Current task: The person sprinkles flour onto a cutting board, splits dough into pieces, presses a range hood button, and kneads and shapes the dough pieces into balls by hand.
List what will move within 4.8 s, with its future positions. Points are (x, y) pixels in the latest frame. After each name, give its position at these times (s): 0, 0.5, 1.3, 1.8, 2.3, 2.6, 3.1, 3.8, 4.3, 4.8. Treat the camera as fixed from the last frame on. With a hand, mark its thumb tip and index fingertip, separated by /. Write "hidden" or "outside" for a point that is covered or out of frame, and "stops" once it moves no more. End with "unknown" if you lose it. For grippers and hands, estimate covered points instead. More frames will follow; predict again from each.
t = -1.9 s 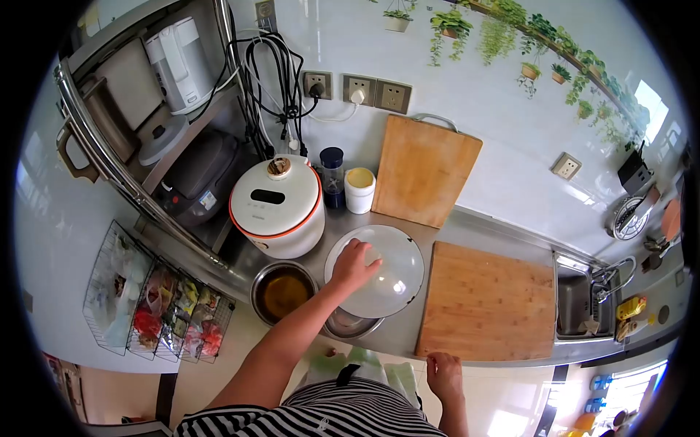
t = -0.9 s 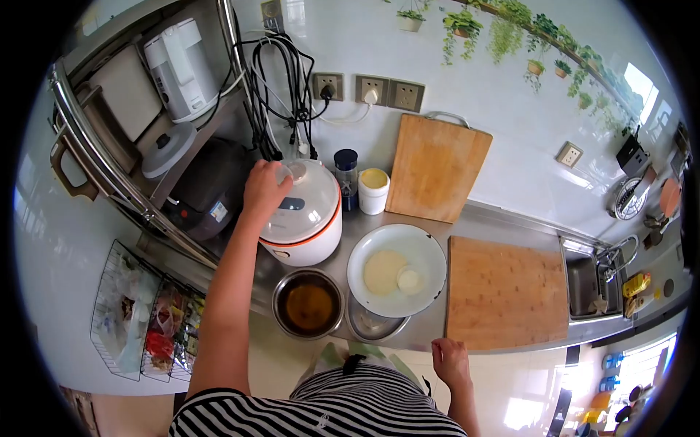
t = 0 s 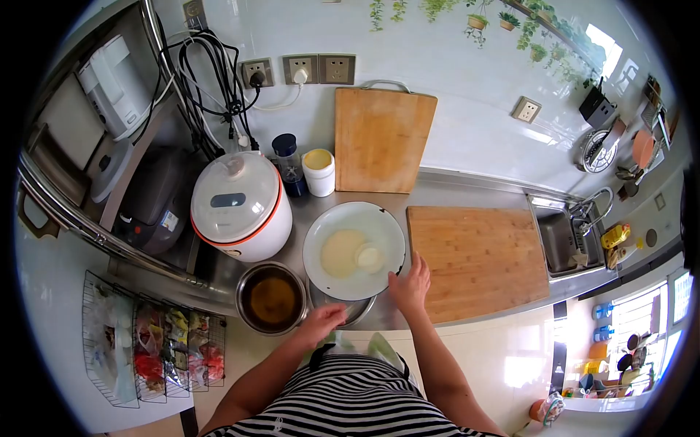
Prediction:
white enamel basin: (354, 251) (354, 251) (354, 251) (354, 251) (352, 249) (354, 249) (340, 255) (410, 243) (449, 260) (457, 262)
small plastic flour cup: (369, 258) (372, 251) (427, 213) stops
lump of dough: (342, 252) (342, 252) (342, 252) (342, 252) (342, 252) (342, 252) (339, 253) (404, 225) (455, 238) (461, 240)
left hand: (344, 313)/(344, 307) (343, 307)/(348, 309) (374, 308)/(385, 311) (398, 304)/(401, 305) (364, 294)/(377, 295) (367, 283)/(377, 286) (357, 284)/(354, 278) (411, 290)/(399, 277) (435, 299)/(428, 287) (440, 303)/(434, 292)
right hand: (392, 274)/(417, 256) (366, 262)/(384, 229) (443, 239)/(448, 221) (491, 228)/(498, 217) (525, 229)/(532, 221) (530, 220)/(535, 214) (532, 261)/(540, 251) (468, 259)/(475, 231) (453, 267)/(468, 235) (484, 233)/(483, 222)

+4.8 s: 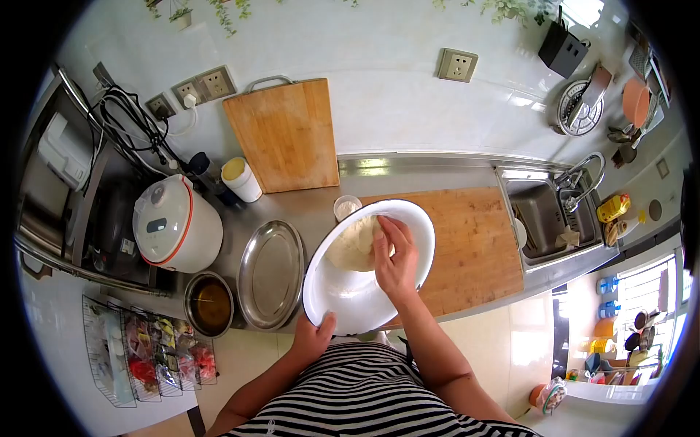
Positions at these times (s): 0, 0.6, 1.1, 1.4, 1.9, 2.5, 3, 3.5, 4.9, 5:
white enamel basin: (367, 267) (360, 260) (359, 263) (352, 255) (356, 256) (340, 250) (346, 258) (351, 260) (347, 252) (350, 252)
lump of dough: (357, 244) (351, 236) (356, 239) (344, 235) (335, 241) (326, 241) (326, 246) (327, 249) (336, 254) (340, 256)
left hand: (334, 317)/(331, 303) (322, 310)/(321, 296) (314, 304)/(312, 290) (316, 307)/(315, 293) (320, 310)/(318, 296) (310, 309)/(307, 291) (310, 314)/(309, 300) (314, 314)/(313, 298) (307, 296)/(306, 286) (309, 297)/(306, 284)
right hand: (379, 236)/(382, 222) (386, 222)/(383, 210) (352, 267)/(344, 249) (399, 238)/(402, 222) (356, 245)/(355, 223) (367, 229)/(366, 214) (343, 234)/(341, 218) (321, 253)/(319, 230) (354, 226)/(353, 220) (349, 224)/(348, 218)

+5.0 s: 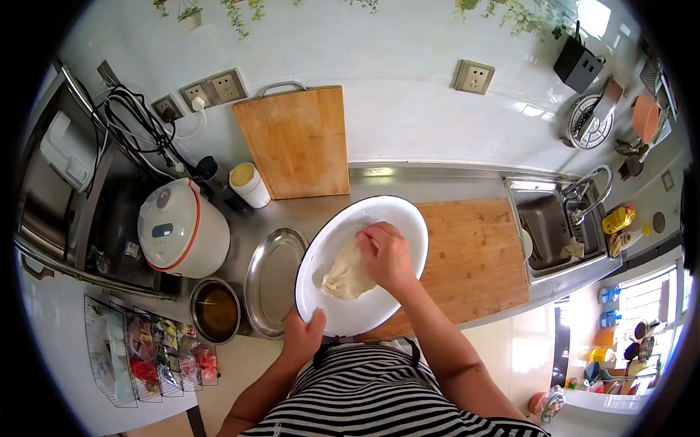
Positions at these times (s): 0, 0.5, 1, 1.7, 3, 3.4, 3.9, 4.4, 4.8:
lump of dough: (352, 270) (345, 273) (350, 275) (368, 288) (374, 289) (375, 288) (380, 289) (381, 280) (381, 281)
left hand: (320, 310)/(318, 297) (317, 312)/(317, 304) (316, 307)/(316, 295) (327, 312)/(328, 304) (335, 313)/(334, 302) (329, 304)/(330, 295) (333, 312)/(333, 298) stops
right hand: (363, 239)/(362, 233) (359, 251)/(356, 244) (352, 276)/(350, 272) (374, 247)/(374, 245) (382, 261)/(384, 263) (389, 252)/(385, 246) (390, 258)/(380, 255) (365, 284)/(354, 279) (362, 289)/(350, 286)

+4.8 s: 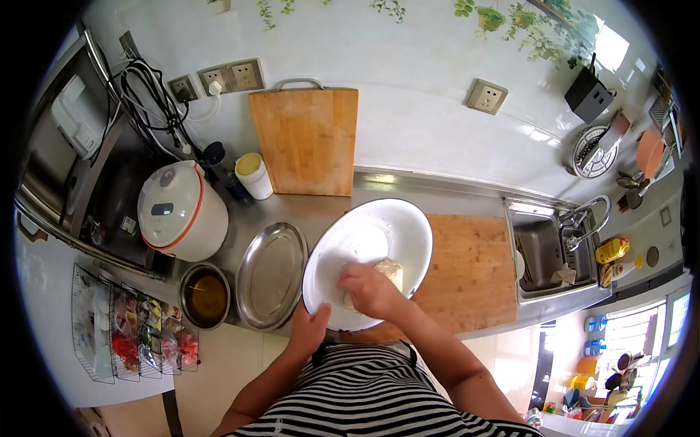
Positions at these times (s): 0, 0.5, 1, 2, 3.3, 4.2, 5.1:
white enamel basin: (367, 264) (353, 255) (352, 267) (268, 267) stops
small plastic flour cup: (354, 218) (354, 218) (354, 218) (354, 218) (360, 216) (444, 265) (444, 270)
lump of dough: (375, 284) (364, 280) (353, 297) (431, 285) (357, 300) (363, 292) (377, 295)
left hand: (326, 306)/(326, 292) (319, 303)/(319, 290) (316, 307)/(314, 291) (249, 294)/(254, 292) (358, 304)/(349, 296) (354, 290)/(355, 282) (370, 294)/(368, 288)
right hand: (356, 290)/(344, 285) (382, 291)/(374, 284) (364, 313)/(354, 282) (444, 283)/(444, 275) (357, 238)/(368, 201) (443, 289)/(452, 257) (439, 291)/(449, 257)

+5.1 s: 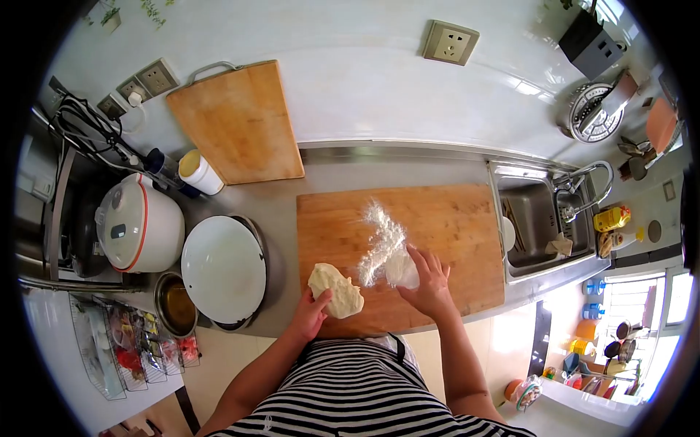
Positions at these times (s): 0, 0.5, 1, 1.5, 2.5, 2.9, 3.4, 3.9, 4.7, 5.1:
small plastic flour cup: (402, 269) (443, 266) (428, 251) (383, 255) (276, 229) stops
lump of dough: (336, 291) (384, 265) (381, 262) (366, 273) (366, 273) (370, 274) (394, 270) (403, 285) (396, 286) (390, 249)
left hand: (327, 292)/(328, 282) (373, 262)/(379, 266) (387, 302)/(391, 278) (349, 298)/(346, 300) (298, 330)/(298, 320) (358, 313)/(350, 290) (387, 296)/(380, 278) (383, 309)/(382, 298) (383, 306)/(375, 285) (379, 270)/(368, 244)
right hand: (403, 286)/(413, 248) (434, 284)/(456, 252) (423, 270)/(442, 235) (375, 276)/(403, 234) (299, 248)/(306, 216) (374, 290)/(373, 253) (403, 239)/(399, 226) (426, 265)/(408, 259) (405, 301)/(391, 279) (406, 259)/(397, 238)

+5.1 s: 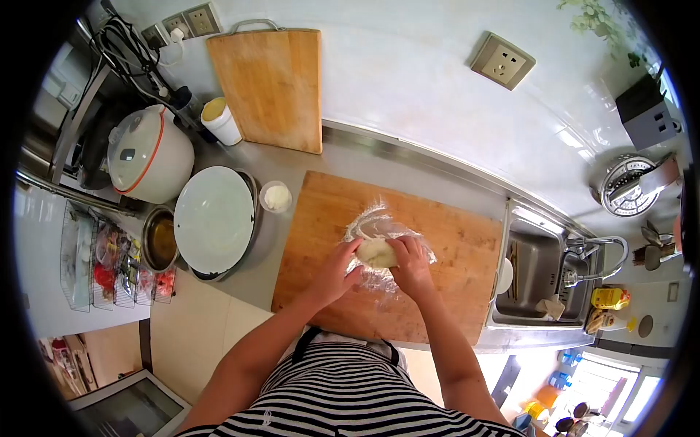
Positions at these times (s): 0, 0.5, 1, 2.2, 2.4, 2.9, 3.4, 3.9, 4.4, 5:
lump of dough: (376, 252) (368, 261) (363, 262) (376, 269) (374, 266) (378, 256) (383, 243) (384, 249) (381, 264) (375, 269)
left hand: (361, 270)/(358, 240) (338, 286)/(342, 271) (332, 288)/(335, 271) (369, 288)/(374, 257) (367, 286)/(373, 256) (365, 262)/(369, 242) (368, 247)/(368, 239) (372, 246)/(372, 236) (380, 275)/(390, 251) (369, 280)/(367, 272)
right hand: (392, 267)/(389, 244) (353, 279)/(356, 250) (350, 277)/(362, 251) (376, 273)/(384, 256) (372, 275)/(383, 257) (379, 262)/(386, 251) (387, 249)/(394, 247) (384, 247)/(390, 240) (388, 290)/(393, 263) (382, 279)/(385, 272)

